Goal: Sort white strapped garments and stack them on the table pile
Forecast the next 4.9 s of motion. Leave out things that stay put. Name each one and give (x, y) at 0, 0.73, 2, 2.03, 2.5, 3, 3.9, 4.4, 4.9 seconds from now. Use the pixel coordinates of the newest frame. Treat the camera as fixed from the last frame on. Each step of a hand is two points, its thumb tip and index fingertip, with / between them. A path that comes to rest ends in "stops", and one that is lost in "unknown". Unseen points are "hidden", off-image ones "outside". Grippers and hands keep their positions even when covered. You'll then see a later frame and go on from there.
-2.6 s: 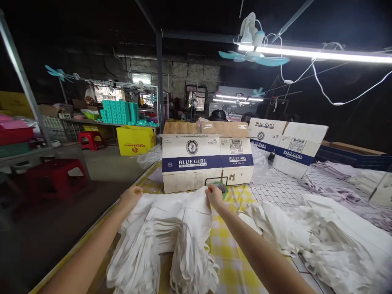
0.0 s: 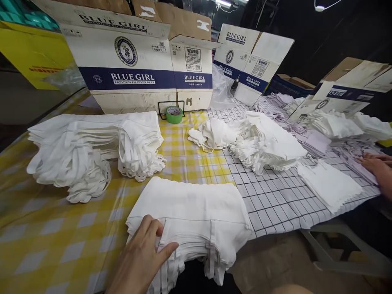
white strapped camisole top: (190, 210) (189, 208) (196, 198) (196, 198) (195, 198) (188, 205) (189, 208) stops
left hand: (173, 239)/(160, 239) (157, 232)/(155, 228) (164, 193)/(171, 192) (164, 193)/(171, 192) (165, 191)/(168, 187) (137, 253)/(135, 236) unknown

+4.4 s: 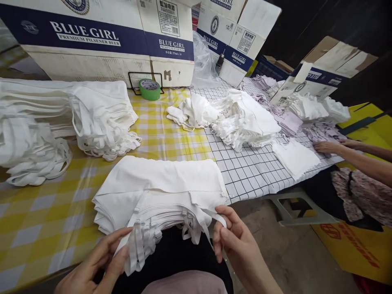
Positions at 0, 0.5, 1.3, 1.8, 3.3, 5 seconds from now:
white strapped camisole top: (164, 182) (163, 184) (156, 186) (153, 187) (164, 186) (149, 176)
right hand: (224, 224)/(217, 210) (214, 232)/(212, 225) (208, 209)/(208, 198) (243, 218)/(243, 210) (219, 164)/(218, 168) (213, 155)/(218, 164)

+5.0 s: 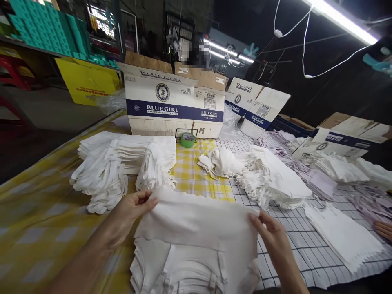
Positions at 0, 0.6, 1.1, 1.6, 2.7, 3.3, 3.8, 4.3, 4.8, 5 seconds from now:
white strapped camisole top: (197, 227) (114, 184) (123, 138) (137, 147) (134, 143) stops
white strapped camisole top: hidden (159, 201) (159, 201) (159, 201) (159, 201) (198, 244) (203, 244) (208, 241) stops
right hand: (252, 216)/(255, 226) (202, 171)/(200, 173) (172, 127)/(175, 134) (171, 137)/(171, 140) (209, 215)/(204, 215) outside/(211, 292) (222, 291)/outside (225, 291)/outside (228, 290)/(215, 293) (224, 288)/(213, 285)

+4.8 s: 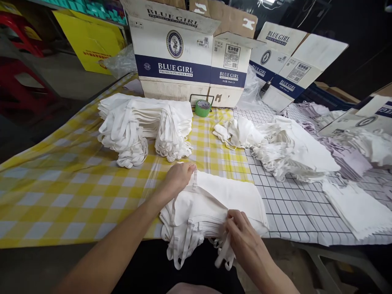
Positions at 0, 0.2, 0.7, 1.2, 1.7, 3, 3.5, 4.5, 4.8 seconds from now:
white strapped camisole top: (220, 196) (220, 196) (219, 188) (219, 186) (213, 191) (222, 194) (214, 192) (210, 192) (212, 189)
left hand: (195, 166)/(192, 176) (194, 166)/(192, 176) (195, 166)/(193, 176) (196, 167)/(192, 176) (180, 199)/(177, 207) unknown
right hand: (238, 232)/(227, 233) (236, 230)/(226, 227) (248, 200)/(243, 198) (247, 194)/(243, 194) (270, 218)/(255, 214) (283, 279)/(256, 273) (276, 215)/(268, 212) (254, 181)/(253, 185) (262, 181)/(260, 186)

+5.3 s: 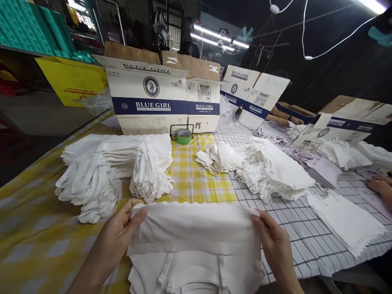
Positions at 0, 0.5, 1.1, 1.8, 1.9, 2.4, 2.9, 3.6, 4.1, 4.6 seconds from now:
white strapped camisole top: (195, 231) (193, 233) (192, 231) (190, 229) (190, 228) (193, 226) (194, 237) (204, 248) (199, 240) (215, 187)
left hand: (147, 212)/(147, 209) (142, 211)/(146, 208) (156, 203)/(155, 203) (145, 208)/(146, 204) (144, 209)/(145, 204) (137, 215)/(138, 209) (127, 218)/(128, 214) (142, 218)/(142, 216) (165, 216)/(166, 214) (145, 156)/(158, 159)
right hand: (255, 219)/(252, 214) (256, 214)/(253, 217) (236, 215)/(236, 210) (237, 214)/(238, 219) (239, 214)/(240, 219) (250, 218)/(245, 214) (266, 228)/(260, 221) (273, 227)/(267, 224) (237, 218)/(246, 227) (275, 176)/(268, 176)

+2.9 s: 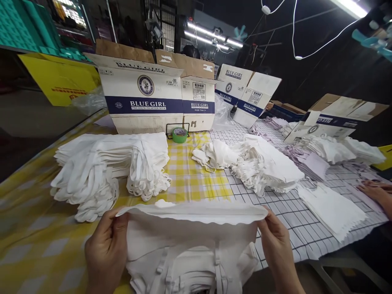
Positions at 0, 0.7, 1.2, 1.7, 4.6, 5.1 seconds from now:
white strapped camisole top: (191, 229) (201, 244) (196, 238) (212, 193) (64, 138) (117, 143)
left hand: (126, 214)/(126, 211) (140, 213)/(140, 212) (163, 212)/(163, 211) (142, 153)/(155, 157) unknown
right hand: (257, 218)/(253, 211) (264, 216)/(259, 214) (232, 211)/(240, 219) (265, 169)/(259, 170) (162, 126)/(165, 135) (158, 135)/(159, 138)

